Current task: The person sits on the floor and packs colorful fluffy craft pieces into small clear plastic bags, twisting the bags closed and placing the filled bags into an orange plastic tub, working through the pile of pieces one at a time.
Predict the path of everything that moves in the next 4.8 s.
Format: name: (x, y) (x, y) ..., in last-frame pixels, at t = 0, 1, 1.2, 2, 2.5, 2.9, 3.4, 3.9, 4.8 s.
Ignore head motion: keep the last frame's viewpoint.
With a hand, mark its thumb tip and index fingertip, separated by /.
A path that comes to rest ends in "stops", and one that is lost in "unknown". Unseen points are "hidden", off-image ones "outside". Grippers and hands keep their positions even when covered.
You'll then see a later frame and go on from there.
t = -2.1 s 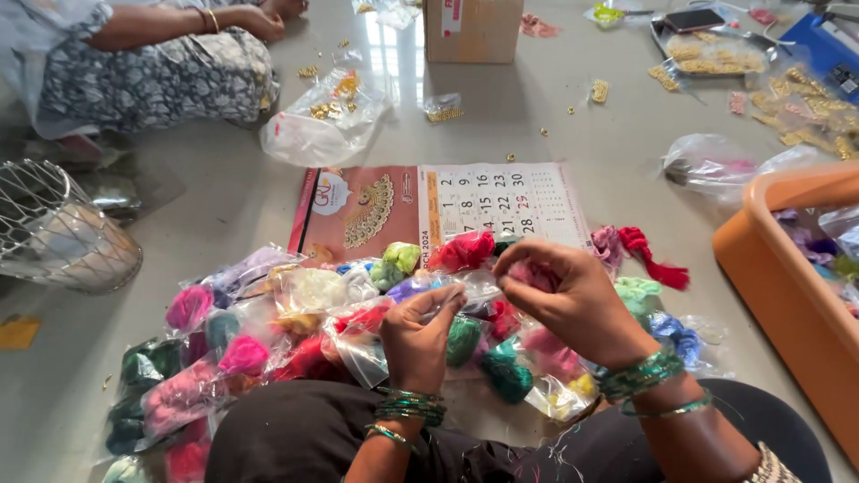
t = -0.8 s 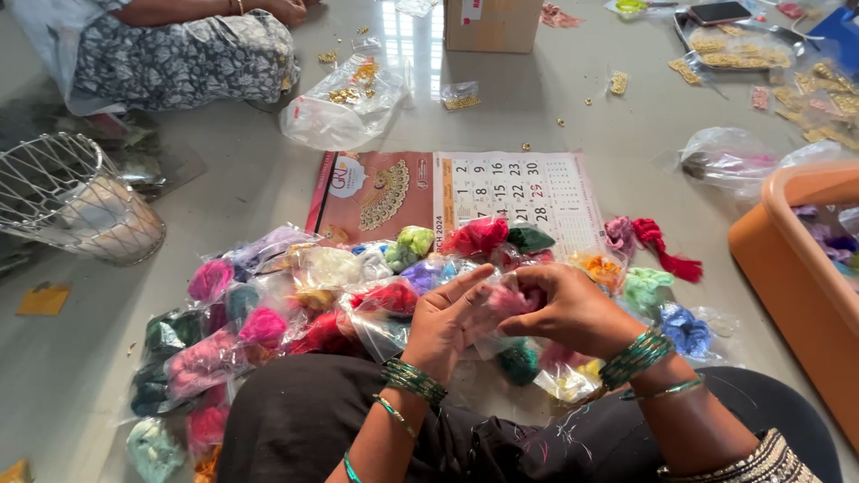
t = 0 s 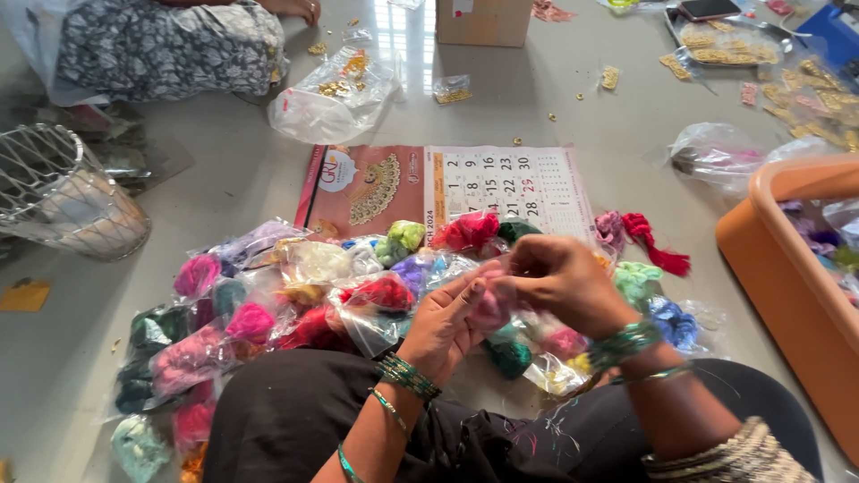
dusty pink thread bundle: (491, 298) (466, 313) (469, 313) (573, 221) (561, 224) (552, 226) stops
small clear plastic bag: (489, 301) (467, 303) (469, 303) (570, 224) (560, 226) (552, 228) stops
small clear plastic bag: hidden hidden hidden hidden hidden hidden (456, 360) (472, 282) (449, 262)
left hand: (473, 283)/(494, 266) (439, 271)/(464, 265) (441, 269)/(467, 266) (361, 245)/(366, 232) (377, 245)/(385, 236) (372, 252)/(380, 242) (393, 257)/(403, 250) (453, 290)/(463, 286) (430, 274)/(434, 265)
right hand: (499, 286)/(504, 280) (456, 340)/(448, 314) (456, 334)/(454, 307) (567, 213)/(558, 213) (532, 220)/(533, 217) (437, 387)/(465, 373) (484, 359)/(489, 355) (508, 261)/(508, 261) (613, 271)/(636, 269)

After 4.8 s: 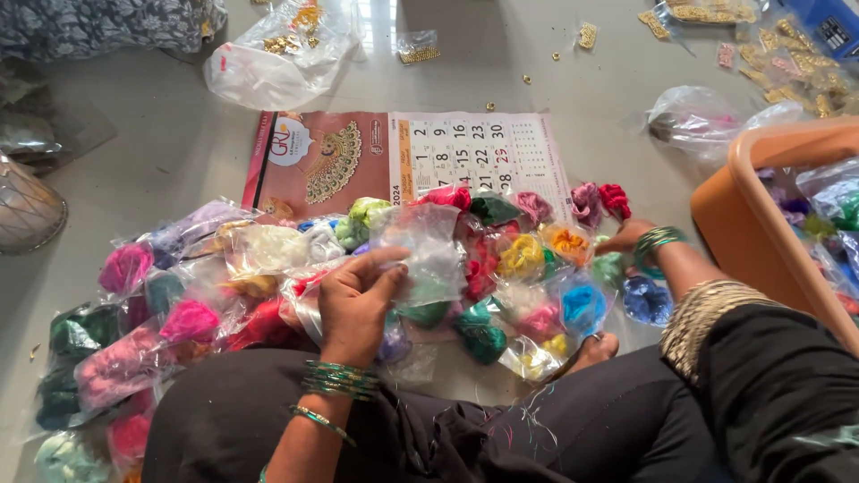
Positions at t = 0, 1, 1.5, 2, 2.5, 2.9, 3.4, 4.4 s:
pale green thread bundle: (608, 266) (513, 300) (510, 295) (486, 311) (516, 291) (473, 299) (500, 324) (514, 298)
small clear plastic bag: (423, 255) (421, 270) (412, 259) (415, 261) (409, 273) (411, 280) (424, 275) (437, 286)
left hand: (401, 269)/(406, 258) (420, 275)/(415, 278) (384, 261)/(392, 256) (397, 259)/(399, 272) (389, 256)/(392, 259) (395, 255)/(386, 269) (393, 257)/(384, 273) (430, 288)/(430, 291)
right hand: (594, 250)/(616, 247) (467, 275)/(465, 280) (465, 292)/(472, 272) (444, 275)/(447, 285) (472, 266)/(474, 261) (420, 343)/(421, 299) (457, 280)/(452, 290) (478, 257)/(478, 254)

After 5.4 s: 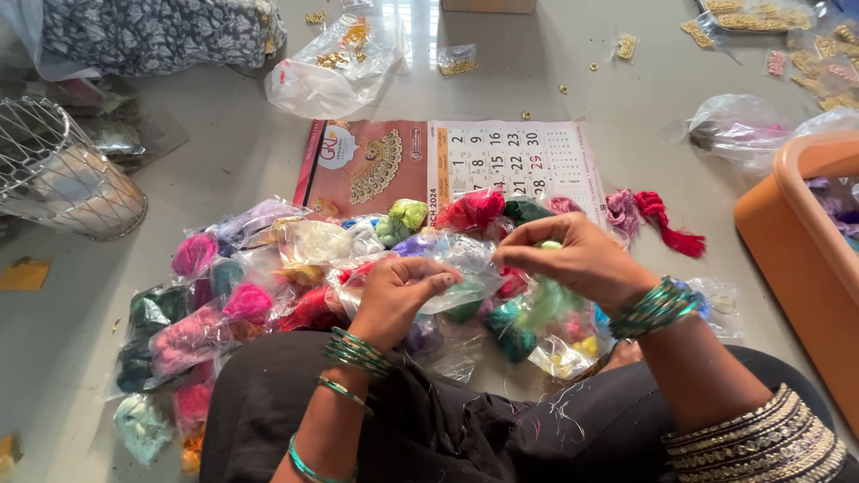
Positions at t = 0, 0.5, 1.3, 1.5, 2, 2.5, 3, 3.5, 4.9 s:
pale green thread bundle: (546, 298) (531, 312) (532, 312) (532, 305) (527, 327) (515, 312) (543, 253) (454, 265) (416, 297)
small clear plastic bag: (460, 272) (458, 273) (480, 274) (487, 272) (500, 283) (478, 276) (446, 270) (451, 273) (381, 322)
left hand: (449, 279)/(455, 279) (458, 289)/(459, 282) (485, 291)/(454, 230) (486, 294)/(468, 241) (493, 301)/(482, 245) (491, 301)/(474, 235) (481, 293)/(447, 241) (483, 293)/(444, 240) (472, 309)/(483, 254)
right hand: (507, 251)/(497, 258) (484, 285)/(477, 280) (473, 268)/(493, 286) (494, 231)/(507, 251) (489, 292)/(489, 271) (480, 274)/(482, 265) (554, 206)/(546, 205) (490, 259)/(481, 224) (489, 286)/(466, 249)

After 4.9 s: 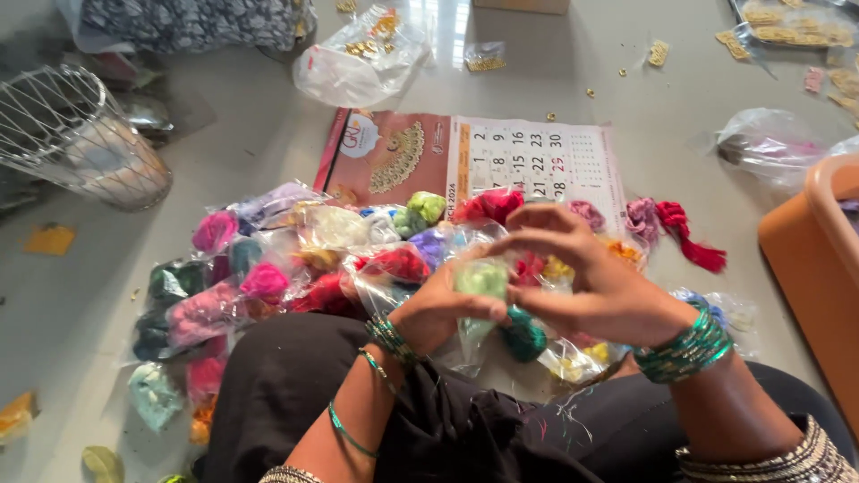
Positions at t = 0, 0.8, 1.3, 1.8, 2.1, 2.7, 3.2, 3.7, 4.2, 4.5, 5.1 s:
pale green thread bundle: (482, 280) (474, 299) (477, 304) (477, 280) (538, 286) (537, 298) stops
small clear plastic bag: (479, 295) (476, 284) (475, 296) (477, 275) (540, 279) (540, 294) stops
small clear plastic bag: hidden hidden hidden hidden hidden (452, 361) (444, 352) (474, 283) (470, 264) (461, 266) (467, 253)
left hand: (495, 306)/(507, 253) (469, 277)/(458, 274) (470, 257)/(472, 254) (457, 244)/(458, 233) (408, 223)/(407, 217) (424, 228)/(423, 222) (453, 247)/(453, 241) (447, 253)/(452, 247) (448, 247)/(452, 244) (444, 246)/(442, 243) (440, 245)/(444, 241)
right hand: (514, 285)/(493, 246) (518, 282)/(529, 270) (518, 275)/(529, 272) (520, 276)/(526, 275) (555, 258)/(568, 260) (472, 371)/(456, 354) (471, 367)/(461, 362) (514, 283)/(511, 282) (524, 295)/(523, 300) (510, 339)/(492, 313) (483, 267)/(473, 266)

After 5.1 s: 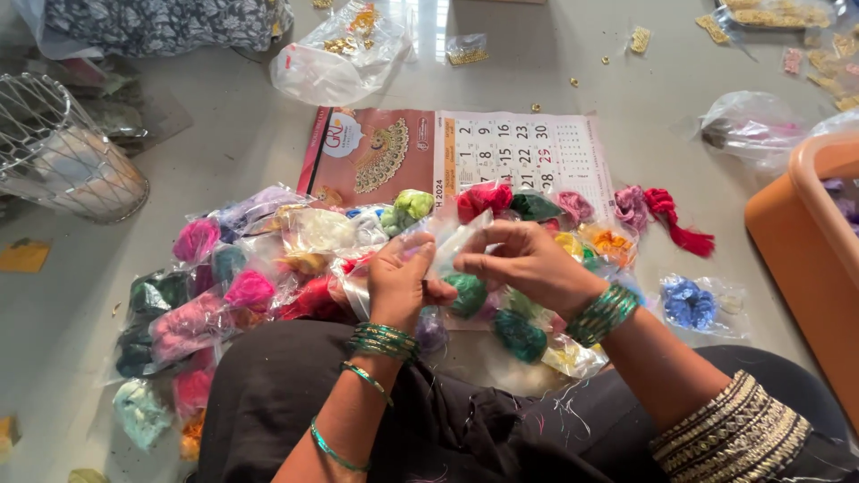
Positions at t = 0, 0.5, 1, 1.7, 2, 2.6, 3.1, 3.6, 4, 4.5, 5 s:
mauve pink thread bundle: (631, 208) (631, 208) (631, 208) (631, 208) (631, 208) (637, 219) (600, 173) (519, 240) (471, 259) (464, 229) (464, 220)
small clear plastic bag: (454, 251) (461, 236) (461, 225) (445, 254) (434, 247) (439, 246) (471, 247) (472, 259) (471, 260) (468, 231) (466, 221)
left hand: (426, 244)/(430, 240) (425, 241)/(426, 242) (416, 245)/(418, 245) (479, 273)/(439, 216) (480, 263)/(444, 222) (478, 264)/(440, 212) (486, 273)/(449, 213) (488, 284)/(454, 220) (498, 294)/(456, 226) (509, 297)/(437, 200) (474, 273)/(417, 187)
right hand: (469, 265)/(460, 264) (489, 258)/(465, 243) (491, 229)/(494, 182) (582, 170)/(558, 147) (690, 184)/(684, 181) (632, 222)/(634, 216) (625, 154)/(611, 154) (516, 251)/(502, 244) (501, 234)/(485, 230) (484, 261)/(474, 241) (492, 239)/(488, 223)

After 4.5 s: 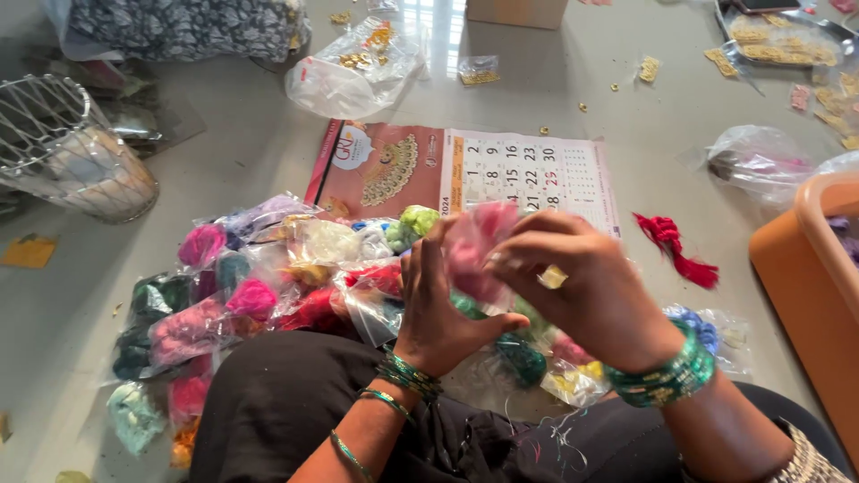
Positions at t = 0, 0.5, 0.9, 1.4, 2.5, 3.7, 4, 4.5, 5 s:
mauve pink thread bundle: (478, 250) (478, 240) (475, 281) (407, 289) (457, 344) (457, 344) (457, 344) (457, 344) hidden
small clear plastic bag: (479, 250) (478, 239) (476, 268) (401, 286) (461, 343) (461, 343) (461, 343) (461, 343) hidden
small clear plastic bag: hidden hidden hidden hidden (495, 286) (472, 269) (477, 256) (461, 260) (488, 302)
red thread skein: (674, 250) (674, 250) (674, 250) (674, 250) (674, 250) (674, 250) (672, 228) (614, 179) (496, 304)
left hand: (519, 319)/(451, 218) (484, 292)/(431, 203) (450, 265)/(452, 258) (375, 281)/(355, 278) (485, 315)/(482, 288) (463, 270)/(467, 267) (461, 267)/(466, 265) (460, 274)/(473, 266) (484, 294)/(497, 287)
right hand: (497, 282)/(488, 262) (505, 260)/(501, 243) (503, 267)/(504, 212) (522, 309)/(520, 308) (534, 257)/(525, 261) (693, 190)/(683, 187) (680, 247)/(697, 247) (644, 196)/(638, 195) (506, 253)/(485, 250)

